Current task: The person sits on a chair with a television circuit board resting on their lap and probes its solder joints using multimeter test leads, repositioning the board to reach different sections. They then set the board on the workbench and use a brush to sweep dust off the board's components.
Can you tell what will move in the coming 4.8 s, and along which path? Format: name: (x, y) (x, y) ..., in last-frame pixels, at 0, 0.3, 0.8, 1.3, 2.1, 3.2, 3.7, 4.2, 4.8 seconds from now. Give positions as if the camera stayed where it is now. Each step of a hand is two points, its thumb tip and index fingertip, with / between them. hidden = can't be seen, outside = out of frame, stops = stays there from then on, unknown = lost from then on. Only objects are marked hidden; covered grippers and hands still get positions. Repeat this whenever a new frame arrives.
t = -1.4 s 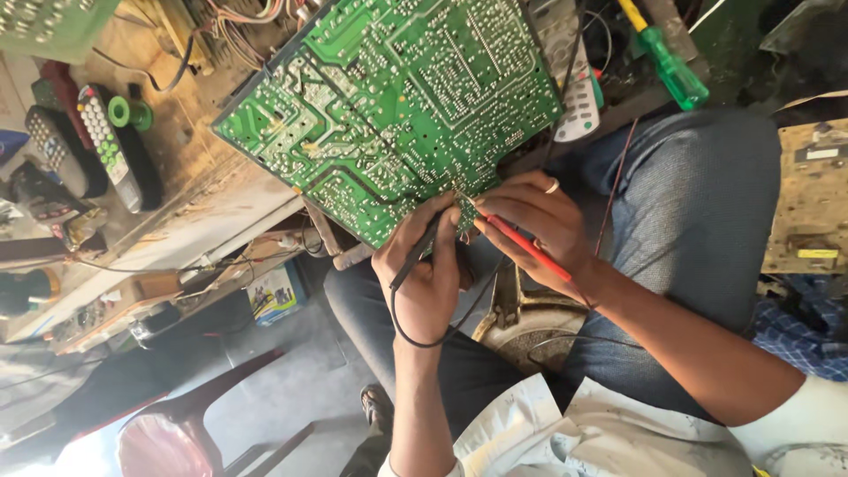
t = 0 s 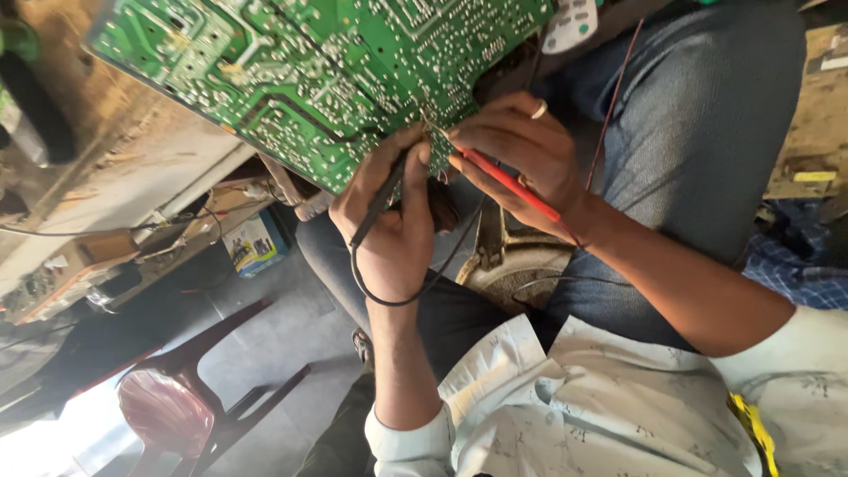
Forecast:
red multimeter probe: (507, 182) (502, 185) (495, 184) (495, 189) (497, 198) (504, 215) (510, 220) (509, 217) (516, 215)
black multimeter probe: (380, 199) (377, 202) (372, 200) (373, 206) (368, 215) (368, 233) (378, 242) (383, 244) (391, 241)
left hand: (418, 149)/(414, 131) (417, 151)/(409, 135) (409, 151)/(405, 141) (412, 158)/(407, 144) (409, 163)/(404, 148) (408, 179)/(401, 160) (412, 192)/(403, 168) (414, 187)/(408, 168) (420, 189)/(416, 169)
right hand: (452, 160)/(455, 134) (448, 166)/(452, 140) (440, 167)/(446, 143) (441, 171)/(447, 148) (441, 175)/(446, 152) (449, 192)/(449, 169) (461, 194)/(461, 173) (457, 192)/(459, 166) (462, 191)/(463, 164)

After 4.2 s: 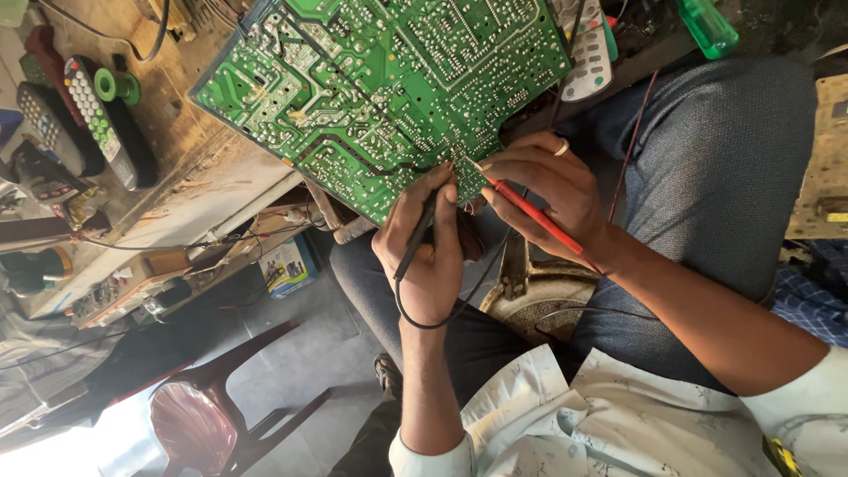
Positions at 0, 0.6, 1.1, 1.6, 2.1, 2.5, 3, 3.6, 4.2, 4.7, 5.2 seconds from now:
red multimeter probe: (534, 216) (541, 214) (542, 212) (552, 216) (561, 209) stops
black multimeter probe: (417, 236) (424, 234) (430, 234) (431, 236) (437, 231) stops
left hand: (447, 185)/(442, 168) (453, 187)/(449, 169) (456, 190)/(453, 171) (461, 190)/(458, 171) (468, 183)/(462, 165) (474, 179)/(469, 161) stops
right hand: (486, 193)/(489, 169) (491, 192)/(492, 166) (500, 193)/(501, 168) (502, 193)/(503, 167) (512, 188)/(513, 162) stops

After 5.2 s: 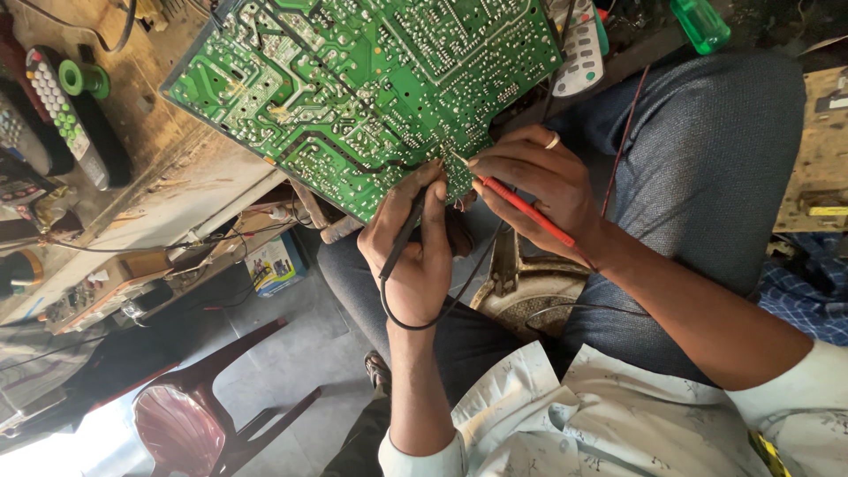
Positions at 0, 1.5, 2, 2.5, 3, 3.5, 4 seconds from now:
black multimeter probe: (404, 233) (403, 245) (403, 246) (404, 246) (406, 244) (408, 252) (404, 254)
left hand: (435, 184)/(430, 167) (436, 200)/(427, 179) (432, 197)/(428, 180) (434, 200)/(428, 185) (434, 199)/(430, 184) (435, 212)/(429, 195) (434, 212)/(429, 195)
right hand: (477, 190)/(475, 164) (474, 200)/(473, 177) (473, 198)/(473, 177) (473, 201)/(473, 181) stops

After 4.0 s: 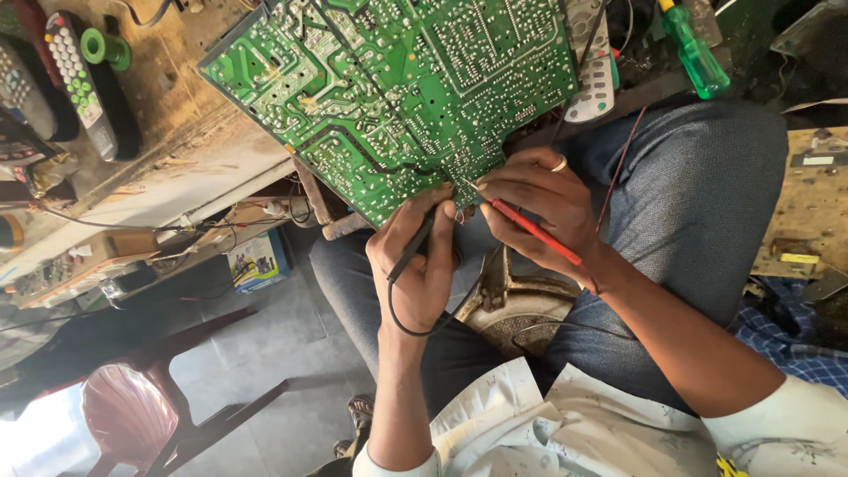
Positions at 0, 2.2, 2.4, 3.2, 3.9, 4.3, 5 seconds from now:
red multimeter probe: (533, 229) hidden hidden (530, 218) (529, 216) (532, 217) (545, 257)
black multimeter probe: (413, 244) hidden hidden (418, 229) (419, 226) (420, 224) (431, 265)
left hand: (446, 207)/(443, 190) (500, 168)/(491, 175) (488, 173)/(473, 162) (448, 195)/(436, 177) (451, 194)/(442, 179) (449, 191)/(441, 177) (450, 247)/(425, 213)
right hand: (484, 208)/(484, 188) (403, 259)/(404, 251) (418, 244)/(420, 234) (483, 198)/(479, 182) (483, 198)/(478, 183) (483, 197)/(479, 180) (491, 226)/(478, 203)

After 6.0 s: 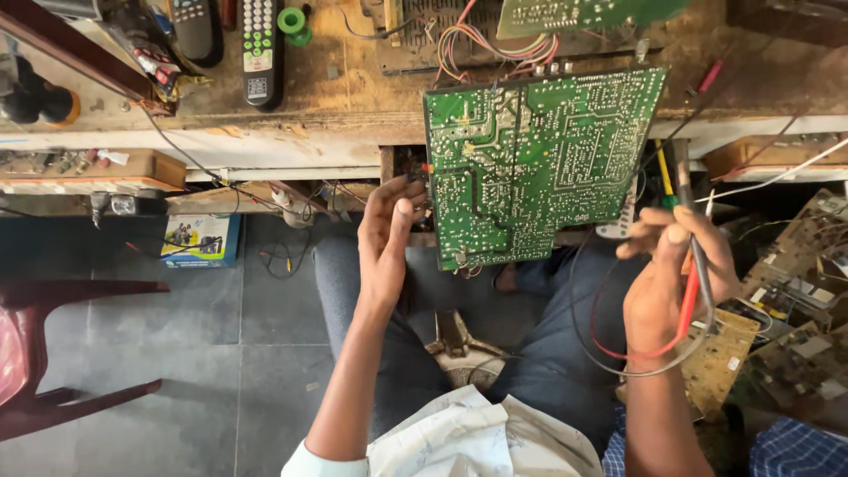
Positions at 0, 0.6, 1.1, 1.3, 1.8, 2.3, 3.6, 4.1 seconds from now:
large green and tan TV circuit board: (537, 166) (539, 149) (538, 148) (516, 172) (496, 209) (490, 218) (462, 243) (459, 222)
red multimeter probe: (692, 285) (658, 209) (671, 200) (671, 217) (604, 250) (554, 250) (667, 328) (609, 349)
black multimeter probe: (693, 232) (658, 180) (669, 172) (665, 195) (570, 195) (524, 209) (657, 246) (587, 279)
left hand: (404, 203)/(405, 177) (424, 160)/(450, 149) (420, 161)/(456, 153) (393, 182)/(432, 172) (383, 200)/(423, 204) (385, 205)/(423, 209) (378, 291)/(389, 239) (475, 336)/(384, 277)
right hand: (675, 234)/(688, 209) (628, 168)/(664, 135) (644, 154)/(675, 124) (637, 175)/(661, 145) (564, 203)/(587, 180) (513, 207)/(519, 198) (651, 270)/(656, 228) (546, 327)/(552, 288)

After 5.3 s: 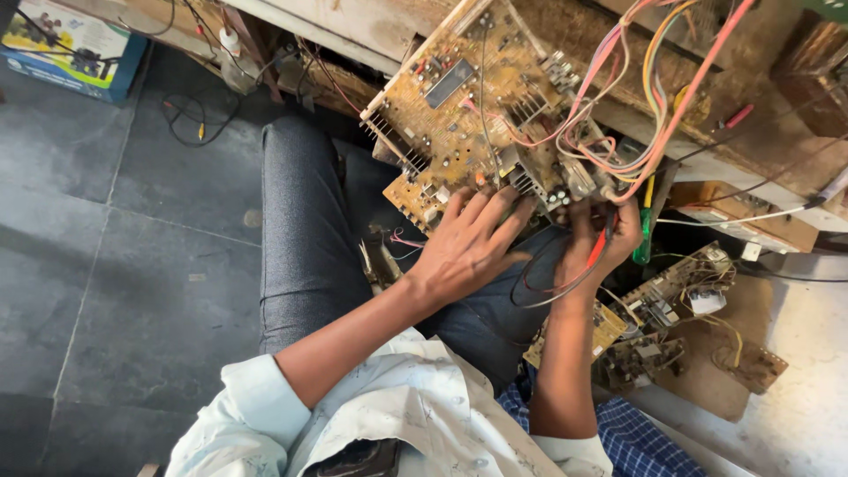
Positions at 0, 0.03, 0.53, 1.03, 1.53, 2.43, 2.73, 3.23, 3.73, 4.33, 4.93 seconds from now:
large green and tan TV circuit board: (488, 119) (489, 119) (483, 126) (478, 130) (473, 129) (470, 139) stops
left hand: (523, 260)/(531, 200) (521, 262)/(530, 202) (428, 199)/(367, 125) (422, 191)/(349, 110) (424, 191)/(345, 113) (417, 219)/(340, 125) (401, 217)/(344, 127) (401, 217)/(349, 126) (396, 218)/(346, 149) (389, 197)/(385, 186) (390, 200)/(380, 188)

